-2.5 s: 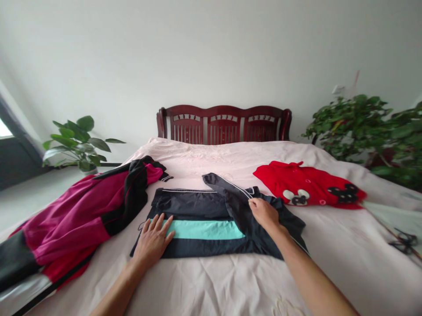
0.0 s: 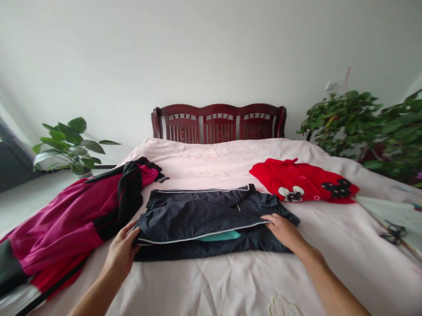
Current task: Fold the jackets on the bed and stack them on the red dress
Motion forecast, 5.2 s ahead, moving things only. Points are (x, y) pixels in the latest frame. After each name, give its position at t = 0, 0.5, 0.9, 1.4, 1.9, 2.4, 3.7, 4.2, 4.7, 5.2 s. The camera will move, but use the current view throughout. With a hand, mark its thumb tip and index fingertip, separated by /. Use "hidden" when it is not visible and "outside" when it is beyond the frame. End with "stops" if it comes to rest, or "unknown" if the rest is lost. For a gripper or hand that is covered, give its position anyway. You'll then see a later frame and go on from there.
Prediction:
right hand: (269, 222)/(261, 218) (274, 229)/(264, 224) (246, 212)/(239, 202) (225, 229)/(219, 218) (226, 206)/(217, 204) (226, 194)/(218, 192) (271, 167)/(253, 156) (285, 164)/(260, 152) (216, 204)/(213, 197) (229, 201)/(222, 197)

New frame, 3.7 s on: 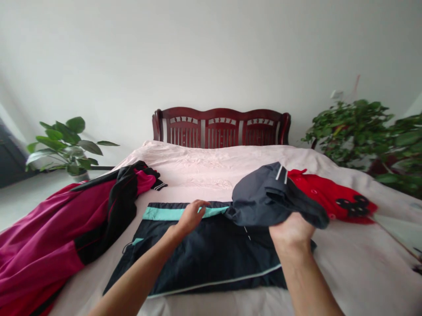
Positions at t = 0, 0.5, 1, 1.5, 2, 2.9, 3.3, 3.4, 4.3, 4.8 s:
left hand: (206, 207)/(212, 204) (227, 231)/(232, 218) (140, 204)/(154, 199) (150, 212)/(151, 209) (158, 202)/(155, 206) (151, 207)/(145, 207) (177, 214)/(176, 203) (178, 219)/(178, 206) (166, 222)/(167, 209) (166, 221)/(166, 209)
right hand: (291, 187)/(265, 170) (307, 183)/(274, 166) (218, 221)/(215, 211) (233, 216)/(225, 210) (246, 201)/(245, 202) (234, 233)/(231, 238) (216, 211)/(219, 200) (219, 213)/(224, 202) (254, 204)/(252, 198) (254, 212)/(254, 200)

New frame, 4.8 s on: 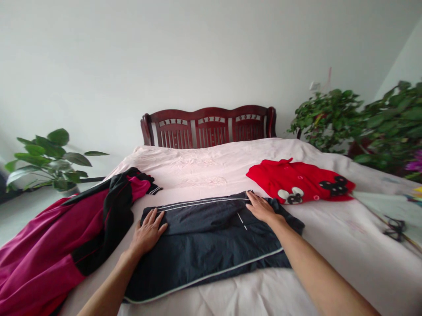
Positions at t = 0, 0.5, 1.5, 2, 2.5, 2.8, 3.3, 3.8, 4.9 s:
navy jacket with teal stripes: (211, 240) (211, 240) (217, 237) (219, 237) (218, 236) (218, 236) (231, 234) (238, 230) (230, 235)
left hand: (164, 223)/(163, 211) (164, 223)/(163, 211) (138, 216)/(141, 215) (144, 226)/(143, 237) unknown
right hand: (248, 204)/(247, 192) (269, 199)/(264, 196) (188, 234)/(188, 217) (186, 240)/(186, 224) (188, 237)/(184, 225) (164, 215)/(166, 209) (173, 211)/(174, 204) (233, 217)/(225, 205) (231, 214)/(226, 208)

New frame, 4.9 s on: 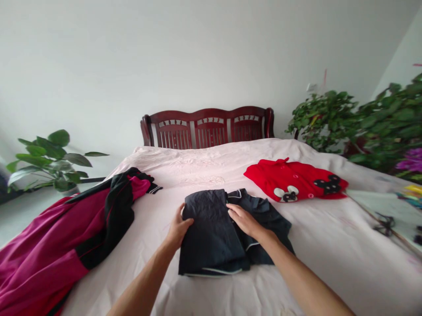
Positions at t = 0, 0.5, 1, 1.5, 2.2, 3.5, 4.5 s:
navy jacket with teal stripes: (228, 232) (206, 231) (206, 231) (207, 230) (207, 228) (236, 226) (233, 233)
left hand: (195, 218)/(184, 204) (189, 258)/(194, 234) (197, 260)/(205, 248) (200, 257)/(207, 248) (192, 261)/(202, 254) (255, 255)/(251, 230) (250, 295)/(252, 253)
right hand: (228, 212)/(224, 206) (228, 225)/(222, 219) (229, 226)/(222, 219) (230, 226)/(222, 219) (191, 228)/(191, 215) (246, 205)/(238, 209) (221, 202)/(219, 193)

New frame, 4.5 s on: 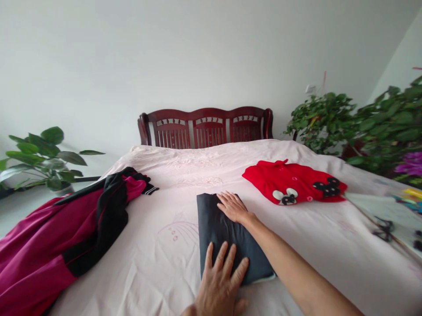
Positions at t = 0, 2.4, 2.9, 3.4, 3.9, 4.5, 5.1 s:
navy jacket with teal stripes: (231, 237) hidden hidden (286, 170) stops
left hand: (247, 303)/(250, 259) (189, 234)/(190, 232) unknown

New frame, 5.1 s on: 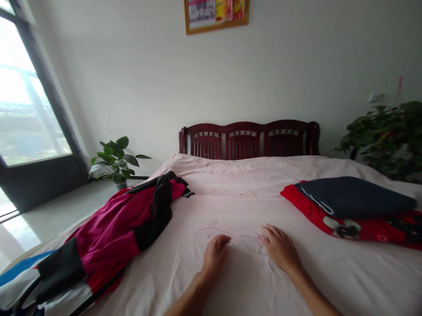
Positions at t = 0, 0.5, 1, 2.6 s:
magenta and black jacket: (120, 223) (120, 223) (131, 218) (253, 244)
left hand: (223, 251)/(231, 242) (129, 256)/(141, 230) (162, 200)/(166, 197) (225, 261)/(236, 254)
right hand: (264, 237)/(261, 229) (265, 238)/(261, 230) (264, 239)/(261, 231) (285, 223)/(285, 220)

